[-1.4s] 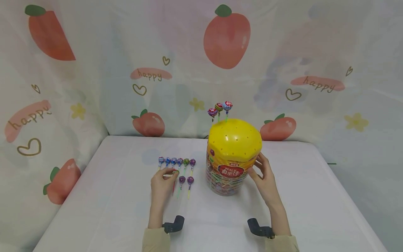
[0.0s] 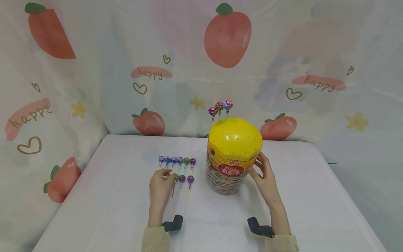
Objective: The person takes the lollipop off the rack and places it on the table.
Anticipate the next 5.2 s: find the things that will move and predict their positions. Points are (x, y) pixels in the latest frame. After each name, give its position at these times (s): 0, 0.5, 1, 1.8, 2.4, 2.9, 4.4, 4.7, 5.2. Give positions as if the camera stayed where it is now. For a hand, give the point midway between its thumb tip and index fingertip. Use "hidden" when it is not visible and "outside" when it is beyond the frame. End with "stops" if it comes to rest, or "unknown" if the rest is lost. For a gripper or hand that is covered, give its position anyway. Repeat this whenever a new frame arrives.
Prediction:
purple lollipop with yellow stick: (213, 111) (213, 111) (213, 111) (213, 111) (213, 111) (211, 107) (180, 161) (175, 163) (168, 172)
left hand: (181, 172) (183, 162) (195, 147) (213, 117) (221, 111) (219, 108) (189, 160) (183, 163) (177, 170)

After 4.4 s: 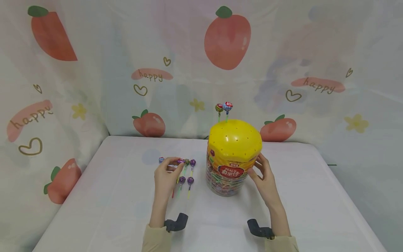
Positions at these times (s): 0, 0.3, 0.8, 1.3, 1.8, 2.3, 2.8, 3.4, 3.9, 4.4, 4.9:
purple lollipop with yellow stick: (180, 162) (175, 164) (168, 173) (169, 177) stops
left hand: (190, 161) (184, 164) (177, 172) (177, 175) (176, 177) (173, 172) (177, 162) (195, 145) (214, 128) (227, 111) (235, 107)

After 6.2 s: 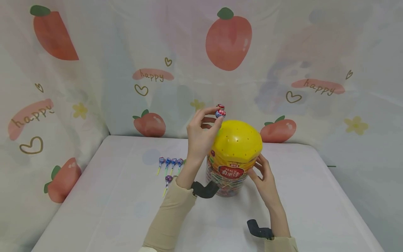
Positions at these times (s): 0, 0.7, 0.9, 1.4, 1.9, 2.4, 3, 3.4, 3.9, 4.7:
blue and red lollipop: (220, 113) (202, 138) (197, 145) (187, 157) (176, 161) (163, 171) (162, 176) stops
left hand: (228, 114) (209, 137) (204, 143) (195, 156) (183, 162) (171, 169) (170, 174) (169, 175) (167, 173) (175, 157)

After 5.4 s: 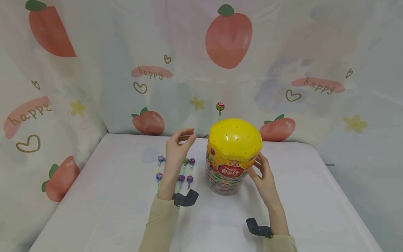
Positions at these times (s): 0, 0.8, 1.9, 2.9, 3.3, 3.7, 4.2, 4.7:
green lollipop with green stick: (220, 106) (220, 106) (216, 102) (190, 130) (179, 146) (169, 158) (159, 165) (153, 173)
left hand: (202, 132) (222, 109) (224, 104) (198, 131) (187, 146) (177, 157) (166, 165) (160, 173)

